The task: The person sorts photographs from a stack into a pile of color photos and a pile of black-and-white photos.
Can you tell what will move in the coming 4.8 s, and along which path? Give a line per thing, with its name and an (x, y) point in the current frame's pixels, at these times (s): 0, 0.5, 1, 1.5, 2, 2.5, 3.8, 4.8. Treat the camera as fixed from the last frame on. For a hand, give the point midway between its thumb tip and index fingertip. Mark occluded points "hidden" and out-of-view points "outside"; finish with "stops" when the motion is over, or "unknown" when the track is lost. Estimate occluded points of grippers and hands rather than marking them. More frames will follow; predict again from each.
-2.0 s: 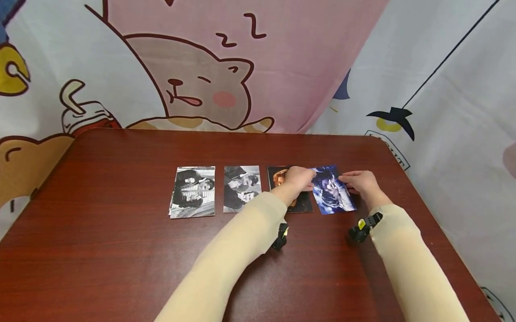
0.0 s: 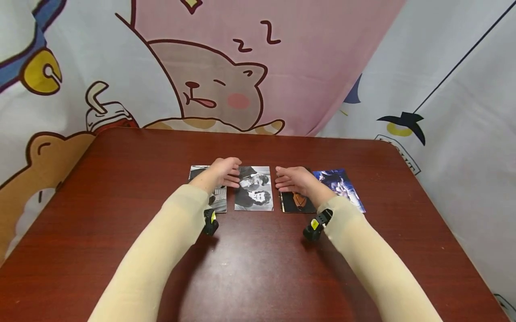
black-and-white photo of two people: (253, 188) (254, 188) (256, 186) (259, 179) (259, 176) (250, 174) (218, 176) (209, 183)
left hand: (245, 164) (241, 167) (249, 171) (250, 167) (249, 166) (239, 166) (207, 166) (198, 172)
right hand: (283, 171) (279, 174) (276, 176) (280, 173) (279, 170) (270, 169) (240, 171) (231, 178)

